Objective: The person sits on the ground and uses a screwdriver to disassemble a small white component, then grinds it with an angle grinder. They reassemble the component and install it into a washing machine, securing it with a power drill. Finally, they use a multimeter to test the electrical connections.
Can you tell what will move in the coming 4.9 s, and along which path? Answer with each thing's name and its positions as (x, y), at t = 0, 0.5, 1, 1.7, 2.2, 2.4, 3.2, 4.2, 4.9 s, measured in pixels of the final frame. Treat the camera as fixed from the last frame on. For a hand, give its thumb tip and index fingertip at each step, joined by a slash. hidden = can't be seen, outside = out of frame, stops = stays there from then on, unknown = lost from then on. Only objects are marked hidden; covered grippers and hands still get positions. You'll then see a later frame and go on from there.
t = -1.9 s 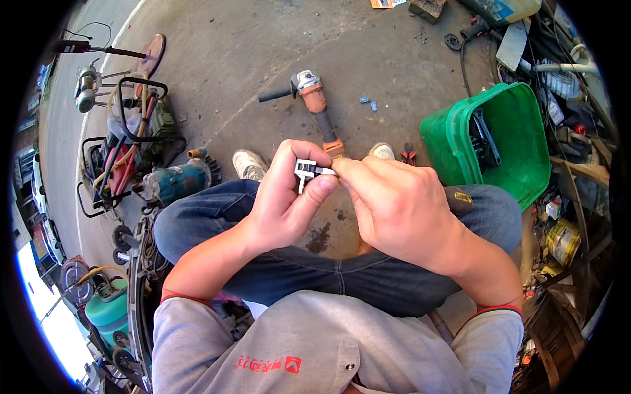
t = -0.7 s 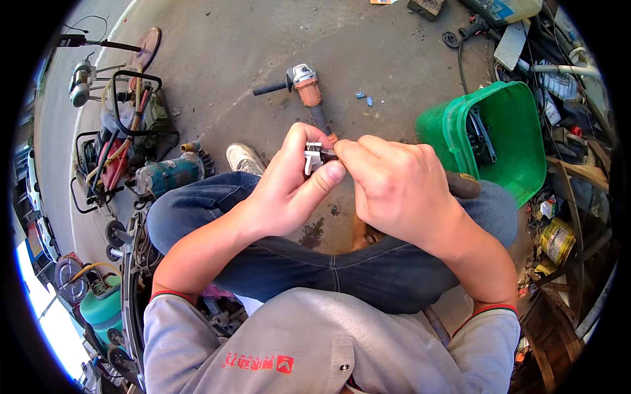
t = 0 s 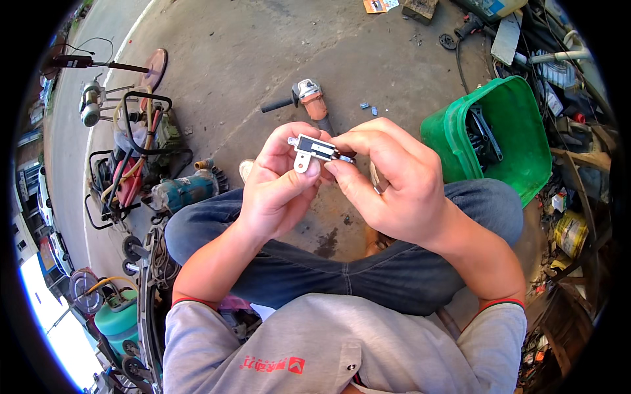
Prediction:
small white and black switch component: (314, 151) (331, 172) (319, 134) (254, 160) (224, 162) (210, 218) hidden hidden hidden
left hand: (312, 167)/(311, 122) (318, 187)/(326, 156) (301, 141)/(306, 119) (252, 170)/(248, 154) (225, 161)/(228, 160) (197, 213)/(205, 208) unknown
right hand: (336, 166)/(345, 148) (351, 178)/(351, 158) (365, 128)/(367, 100) (412, 145)/(422, 145) (432, 137)/(436, 141) (502, 226)/(497, 236) unknown

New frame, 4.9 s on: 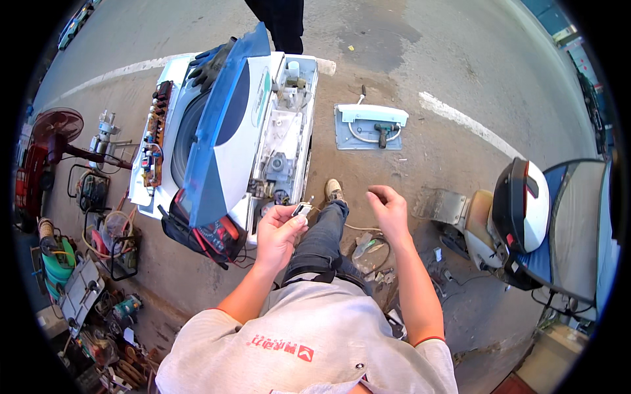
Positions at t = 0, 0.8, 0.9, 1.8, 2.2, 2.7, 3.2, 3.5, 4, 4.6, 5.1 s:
small white and black switch component: (301, 211) (308, 155) (308, 155) (292, 98) (297, 99) (292, 94) (291, 100) stops
left hand: (298, 218)/(296, 209) (319, 153)/(293, 153) (319, 151)/(293, 153) (303, 94)/(291, 100) (297, 101)/(293, 98) (298, 98)/(288, 99) (298, 102)/(281, 93) (294, 103)/(288, 100) stops
right hand: (370, 195)/(371, 190) (271, 140)/(274, 136) (270, 140)/(272, 137) (297, 95)/(296, 100) (300, 90)/(300, 94) (299, 87)/(303, 94) (294, 96)/(297, 101) (293, 96)/(297, 97) stops

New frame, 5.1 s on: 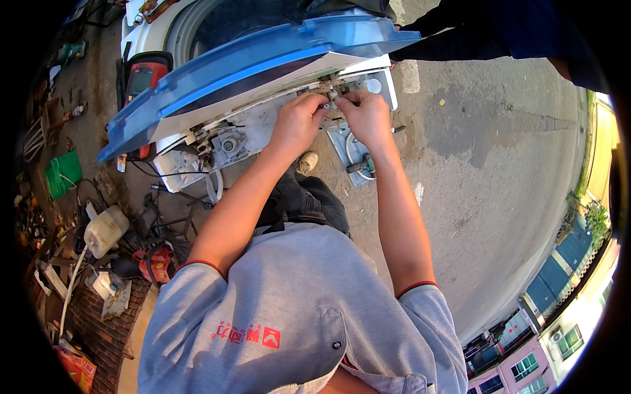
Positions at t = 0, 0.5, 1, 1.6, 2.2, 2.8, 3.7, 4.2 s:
left hand: (325, 109)/(325, 100) (323, 110)/(322, 100) (315, 119)/(314, 109) (312, 120)/(314, 110) (319, 119)/(322, 109) (323, 117)/(326, 106) (323, 112)/(320, 108) (324, 111)/(322, 110)
right hand: (340, 101)/(343, 100) (337, 99)/(340, 100) (330, 119)/(333, 113) (324, 123)/(331, 115) (333, 117)/(339, 124) (332, 114)/(337, 119) stops

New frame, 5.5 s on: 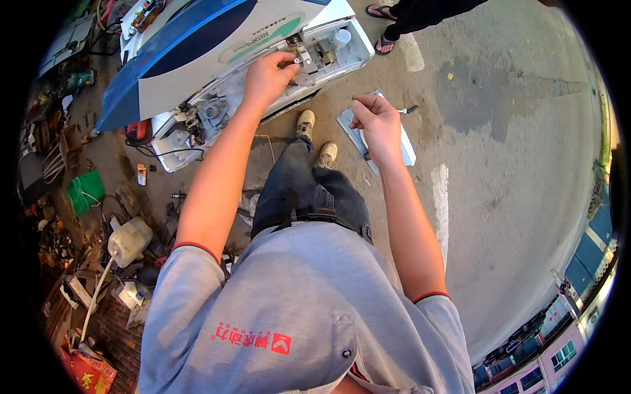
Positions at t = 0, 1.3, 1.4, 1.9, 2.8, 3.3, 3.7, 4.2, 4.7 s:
small white and black switch component: (301, 59) (301, 64) (297, 65) (293, 65) (287, 65) (314, 68) (313, 62) stops
green cordless drill: (384, 150) (384, 150) (384, 150) (384, 150) (447, 202) (385, 87) (378, 73) (345, 34) (344, 39)
left hand: (298, 67)/(295, 58) (295, 70)/(292, 65) (287, 70)/(284, 65) unknown
right hand: (355, 100)/(353, 101) (405, 60)/(406, 53) (442, 111)/(439, 109) (373, 157)/(380, 168) (427, 202)/(433, 192) (387, 120)/(396, 98) (379, 110)/(384, 85) (358, 62)/(358, 42) (354, 66)/(353, 44)

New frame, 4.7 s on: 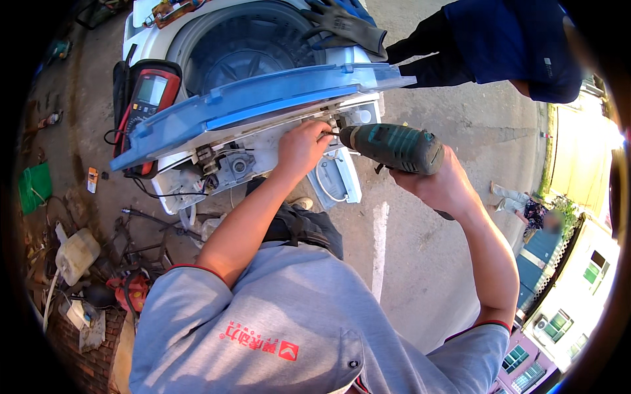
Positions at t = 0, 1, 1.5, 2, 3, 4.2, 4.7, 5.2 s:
green cordless drill: (394, 148) (393, 143) (392, 145) (395, 144) (392, 143) (367, 237) (335, 191) (335, 187)
left hand: (331, 138)/(328, 130) (328, 138)/(327, 129) (330, 138)/(326, 131) (330, 139)/(328, 130) (330, 137)/(327, 130) (292, 110)/(280, 100) unknown
right hand: (397, 173)/(398, 153) (398, 170)/(398, 142) (400, 166)/(397, 140) (401, 168)/(398, 139) (399, 164)/(396, 137) (359, 240)/(367, 231) (325, 195)/(338, 196) (329, 189)/(339, 194)

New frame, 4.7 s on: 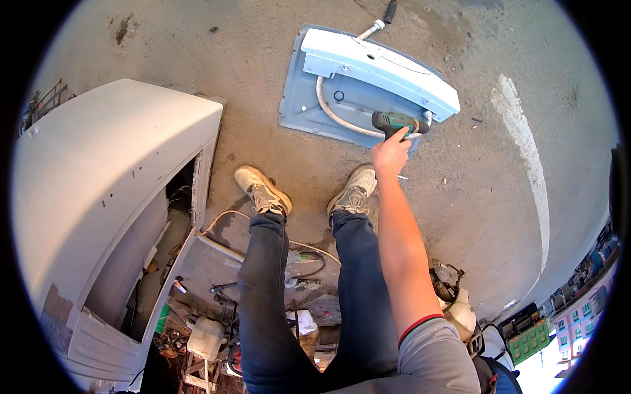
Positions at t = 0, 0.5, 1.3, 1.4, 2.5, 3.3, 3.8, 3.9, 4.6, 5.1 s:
red multimeter test probe: hidden hidden hidden hidden hidden (76, 344) (83, 358) (92, 371) hidden hidden
black multimeter test probe: hidden hidden hidden hidden hidden hidden (65, 327) (66, 340) hidden hidden
right hand: (384, 144)/(410, 130) (386, 128)/(410, 123) (376, 355)/(388, 325) (332, 385)/(342, 361) unknown

